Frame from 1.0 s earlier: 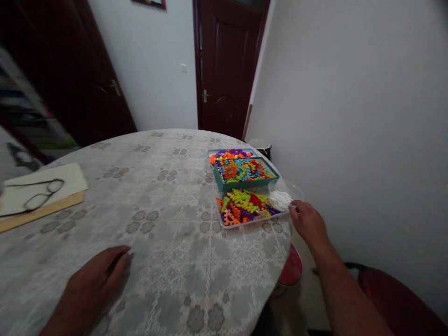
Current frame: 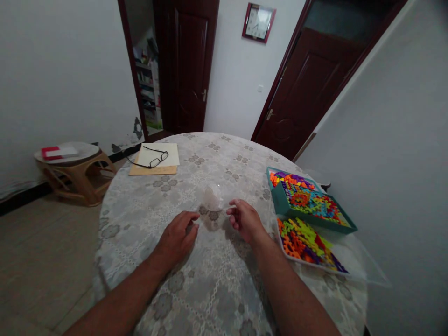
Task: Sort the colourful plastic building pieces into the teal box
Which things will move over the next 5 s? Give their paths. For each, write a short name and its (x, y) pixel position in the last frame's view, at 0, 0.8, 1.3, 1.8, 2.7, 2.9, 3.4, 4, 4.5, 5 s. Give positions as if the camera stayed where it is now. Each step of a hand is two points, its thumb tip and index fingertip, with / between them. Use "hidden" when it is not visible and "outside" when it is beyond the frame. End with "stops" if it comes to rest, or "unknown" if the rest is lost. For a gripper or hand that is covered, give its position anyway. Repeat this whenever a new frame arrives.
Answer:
clear round plastic bowl: (212, 207) (214, 209) (208, 215) (194, 220) hidden hidden (148, 211) stops
white plastic pieces: (270, 215) (232, 197) stops
left hand: (196, 226)/(199, 220) (205, 228)/(201, 223) (209, 232)/(202, 225) (188, 213)/(178, 204) unknown
right hand: (233, 200)/(231, 205) (239, 206)/(230, 210) (237, 208)/(229, 212) (224, 228)/(219, 221) (211, 235)/(206, 224) (211, 236)/(207, 225) (216, 238)/(212, 236) (242, 217)/(235, 216) (275, 246)/(271, 229) (339, 275)/(338, 267)

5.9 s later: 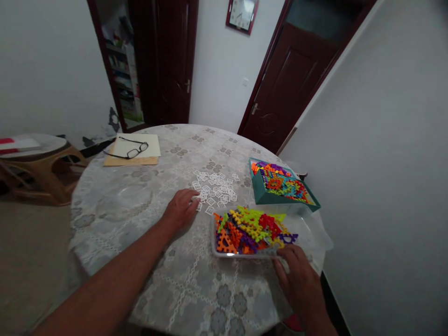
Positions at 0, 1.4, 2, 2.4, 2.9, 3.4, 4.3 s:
clear rectangular plastic tray: (270, 233) (230, 164) (239, 167) (253, 194) (299, 238) (292, 237) (275, 234)
colourful triangular building pieces: (250, 231) (195, 181) (190, 183) (191, 181) (194, 179) (196, 178) (191, 179)
left hand: (199, 199)/(200, 196) (194, 192)/(189, 180) (192, 192)/(189, 181) (197, 194)/(194, 183) (202, 197)/(201, 185) (202, 201)/(203, 189) (196, 200)/(194, 190)
right hand: (276, 258)/(275, 255) (235, 145)/(242, 147) (247, 152)/(253, 153) (289, 198)/(288, 199) (315, 264)/(309, 262) (320, 257)/(311, 246) (295, 207)/(296, 202)

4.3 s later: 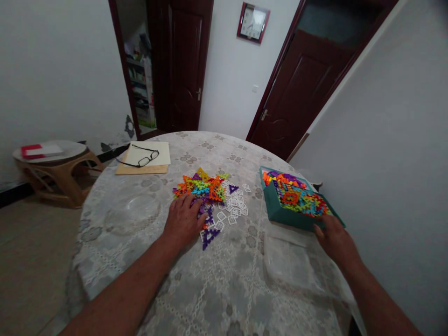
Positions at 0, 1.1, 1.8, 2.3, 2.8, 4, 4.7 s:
teal box: (301, 208) (301, 207) (259, 204) (244, 210) (233, 194) (231, 187) (231, 174)
colourful gear-edged building pieces: (303, 202) (303, 200) (259, 188) hidden hidden hidden hidden
left hand: (206, 213)/(204, 201) (232, 203)/(231, 193) (189, 198)/(193, 187) (179, 201)/(192, 192) unknown
right hand: (316, 224)/(316, 217) (306, 220)/(313, 224) (273, 217)/(285, 216) (231, 200)/(245, 203) (217, 170)/(231, 173) (250, 174)/(248, 169) (249, 161)/(244, 166)

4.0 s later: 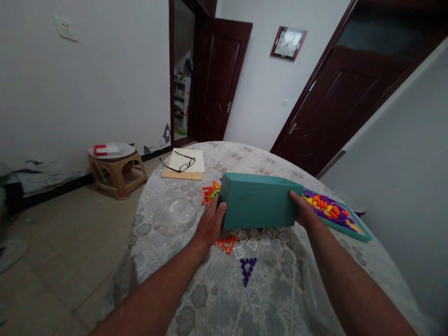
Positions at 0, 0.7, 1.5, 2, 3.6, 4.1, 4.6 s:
teal box: (259, 201) (261, 188) (274, 180) (275, 178) (285, 184) (258, 217) (274, 259)
right hand: (288, 191)/(284, 185) (285, 177)/(279, 182) (305, 175)/(295, 179) (311, 176)/(299, 179) (338, 192)/(317, 191) (354, 231)/(334, 202) (385, 309)/(412, 271)

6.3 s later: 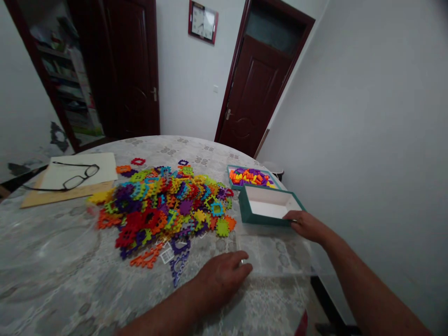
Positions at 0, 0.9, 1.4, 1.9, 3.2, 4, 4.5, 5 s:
shallow teal box lid: (252, 178) (251, 178) (250, 179) hidden (250, 162) (246, 172) (238, 167) (228, 154)
colourful gear-edged building pieces: (167, 207) (167, 207) (167, 207) (167, 207) (165, 202) (170, 199) (171, 201) (159, 201)
purple, orange and yellow tube blocks: (251, 177) (250, 178) (250, 178) hidden (246, 163) (241, 174) (231, 170) (210, 170)
left hand: (241, 278)/(250, 271) (225, 256)/(237, 248) (227, 257)/(232, 257) (230, 260)/(231, 261) (198, 217)/(200, 209) (199, 187)/(196, 178) (192, 195)/(188, 193) (177, 215)/(174, 206)
right hand: (291, 222)/(282, 223) (271, 190)/(271, 191) (262, 191)/(267, 191) unknown

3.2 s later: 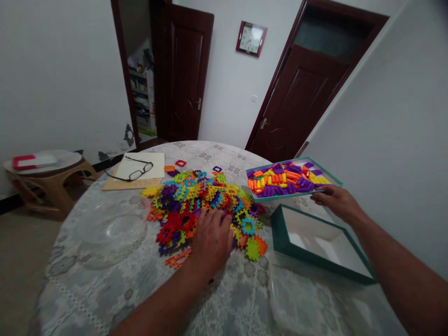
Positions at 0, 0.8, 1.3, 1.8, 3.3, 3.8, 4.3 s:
shallow teal box lid: (290, 179) (286, 190) (278, 183) (269, 167) (289, 142) (299, 176) (306, 198)
colourful gear-edged building pieces: (203, 207) (203, 202) (204, 204) (195, 203) stops
purple, orange and yellow tube blocks: (286, 179) (279, 191) (268, 184) (246, 181) (222, 198) stops
left hand: (232, 231)/(234, 221) (231, 196)/(229, 185) (225, 203)/(220, 200) (211, 222)/(208, 211) (220, 246)/(215, 215) (217, 242)/(215, 215) (216, 238)/(214, 214)
right hand: (310, 194)/(313, 193) (310, 207)/(311, 205) (299, 196)/(300, 194) (286, 181)/(289, 179) (311, 175)/(314, 173) unknown

